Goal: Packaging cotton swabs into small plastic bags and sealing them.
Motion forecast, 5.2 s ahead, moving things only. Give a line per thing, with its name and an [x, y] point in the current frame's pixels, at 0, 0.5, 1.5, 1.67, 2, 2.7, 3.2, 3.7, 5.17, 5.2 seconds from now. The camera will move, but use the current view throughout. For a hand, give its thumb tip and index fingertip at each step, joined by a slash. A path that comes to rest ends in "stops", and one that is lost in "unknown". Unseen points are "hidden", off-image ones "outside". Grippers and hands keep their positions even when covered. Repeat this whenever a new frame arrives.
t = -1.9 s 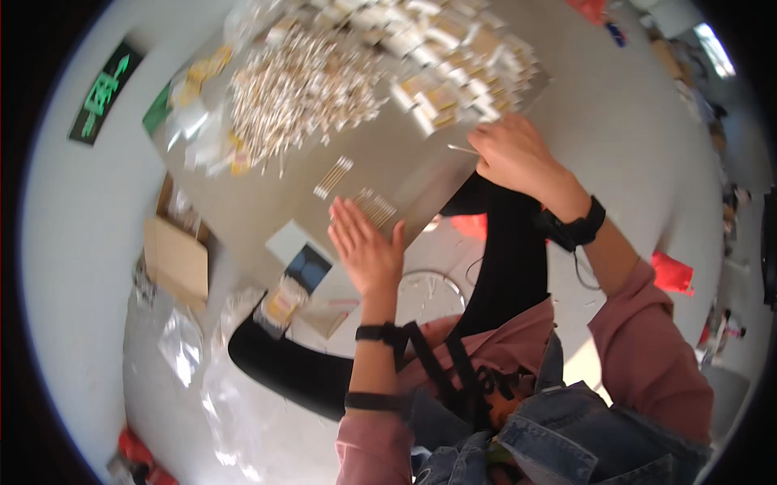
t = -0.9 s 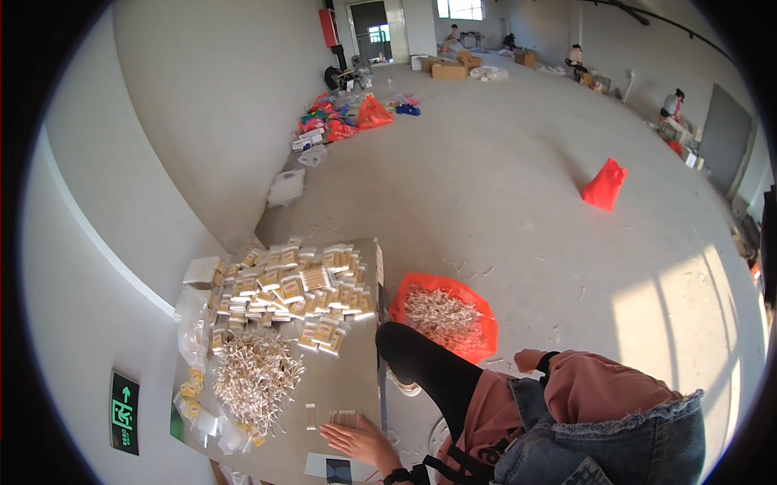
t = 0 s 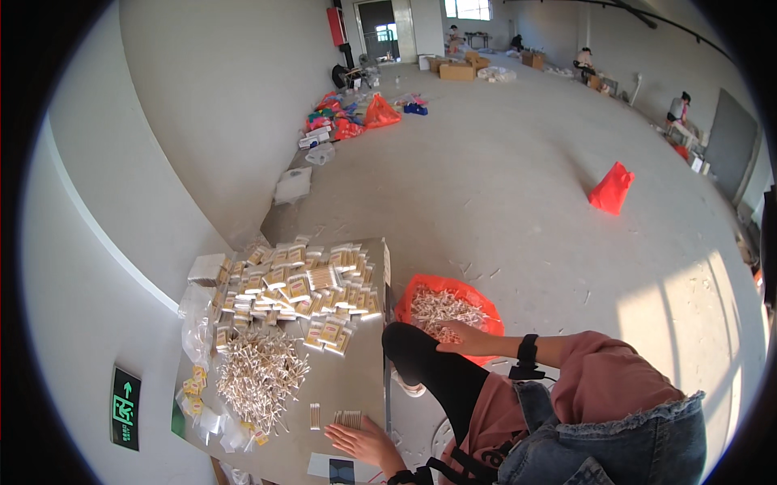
right hand: [437, 349]/[440, 324] [420, 368]/[410, 338] [420, 370]/[405, 351] stops

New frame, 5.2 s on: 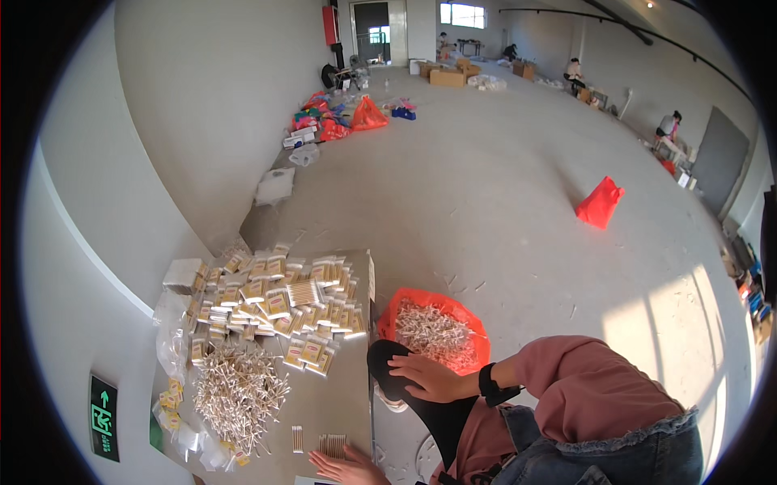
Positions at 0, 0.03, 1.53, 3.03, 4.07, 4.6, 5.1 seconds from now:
aligned row of cotton swabs: [333, 445] [333, 445] [333, 445] [333, 445] [334, 474] [337, 470] [337, 482]
left hand: [348, 443]/[315, 451] [348, 443]/[315, 451] [336, 459]/[311, 465] outside outside/[311, 484] outside outside
right hand: [408, 389]/[392, 370] [408, 389]/[392, 370] [329, 397]/[316, 373] [314, 437]/[296, 419] [319, 466]/[295, 456] [318, 456]/[296, 454] [319, 464]/[294, 465]

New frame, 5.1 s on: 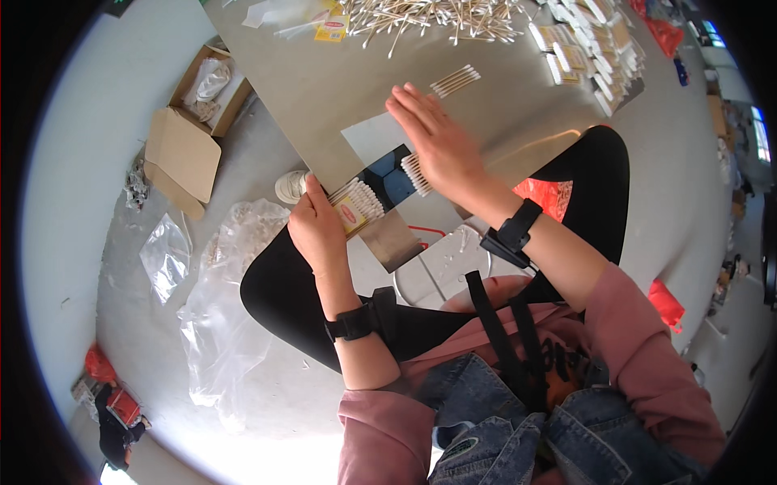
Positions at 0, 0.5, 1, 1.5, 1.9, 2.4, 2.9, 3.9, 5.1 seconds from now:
small plastic swab bag with yellow label: [352, 209] [358, 207] [316, 219] [308, 212] [307, 214] [307, 213] [311, 211] [356, 212] [361, 214]
aligned row of cotton swabs: [418, 173] [378, 189] [348, 206] [339, 201] [340, 203] [342, 202] [344, 201] [373, 195] [367, 197]
left hand: [314, 174]/[323, 201] [315, 172]/[330, 200] [300, 194]/[289, 184] [298, 189]/[286, 182] [296, 193]/[283, 184] [301, 191]/[286, 180] [301, 189]/[288, 179] [313, 175]/[328, 202] [318, 175]/[334, 202]
right hand: [420, 131]/[393, 100] [374, 148]/[355, 117] [340, 166]/[334, 127] [332, 165]/[328, 127] [335, 163]/[328, 127] unknown

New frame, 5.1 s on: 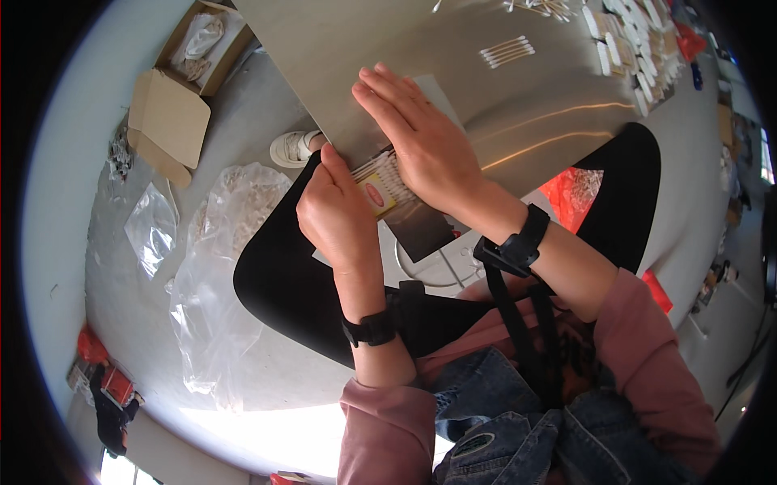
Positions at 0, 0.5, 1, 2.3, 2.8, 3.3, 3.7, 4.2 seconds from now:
small plastic swab bag with yellow label: [376, 190] [376, 190] [375, 190] [315, 253] [480, 182] [506, 157] stops
left hand: [332, 145]/[347, 176] [331, 149]/[338, 177] [384, 215]/[361, 158] [323, 239]/[301, 224] [464, 190]/[454, 152] [499, 156]/[501, 142] stops
right hand: [393, 125]/[362, 89] [352, 147]/[338, 98] [432, 138]/[389, 112] [351, 251]/[332, 247] [533, 182]/[499, 165] [535, 150]/[515, 140] [526, 148]/[509, 139] [524, 151]/[506, 141]

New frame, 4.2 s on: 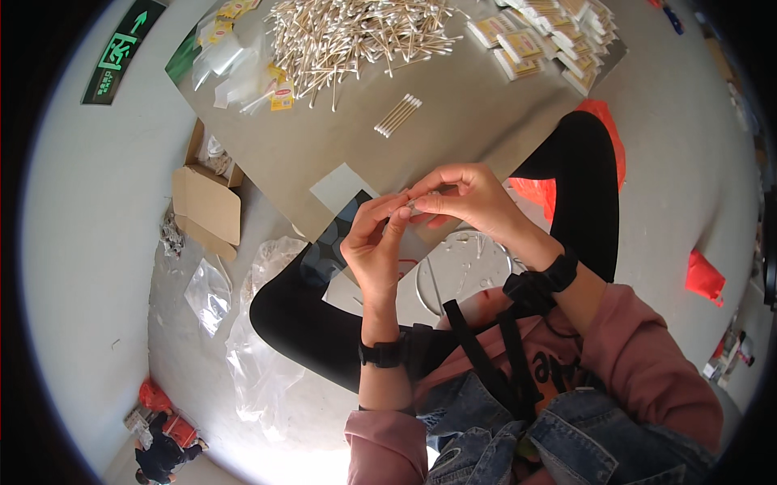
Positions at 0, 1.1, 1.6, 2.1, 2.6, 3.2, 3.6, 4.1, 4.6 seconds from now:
left hand: [406, 209]/[403, 198] [406, 212]/[398, 198] [401, 218]/[394, 200] [410, 225]/[408, 212] [390, 219]/[388, 214] [407, 225]/[397, 202] [418, 223]/[410, 199] stops
right hand: [419, 198]/[412, 193] [410, 223]/[391, 198] [411, 227]/[395, 208] [413, 225]/[395, 206] [411, 225]/[393, 208] [410, 227]/[394, 210] [409, 227]/[400, 214] [408, 226]/[396, 209] [428, 208]/[419, 201]

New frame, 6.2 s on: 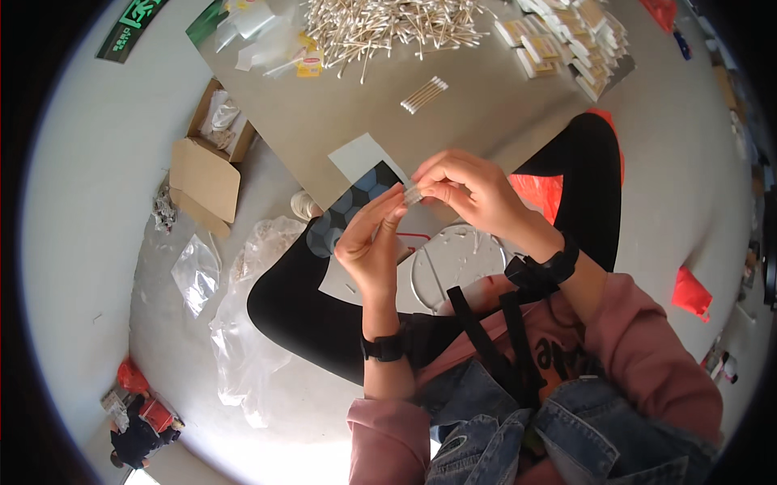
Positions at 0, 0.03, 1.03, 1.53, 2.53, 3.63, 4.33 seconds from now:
left hand: [402, 196]/[398, 186] [401, 197]/[397, 187] [403, 195]/[398, 185] [396, 204]/[392, 194] [400, 200]/[396, 186] [400, 202]/[397, 188] [424, 216]/[415, 202]
right hand: [426, 178]/[426, 177] [426, 179]/[426, 179] [414, 181]/[411, 181] [410, 190]/[408, 193] [420, 184]/[413, 181] [435, 187]/[419, 178] [443, 193]/[433, 186]

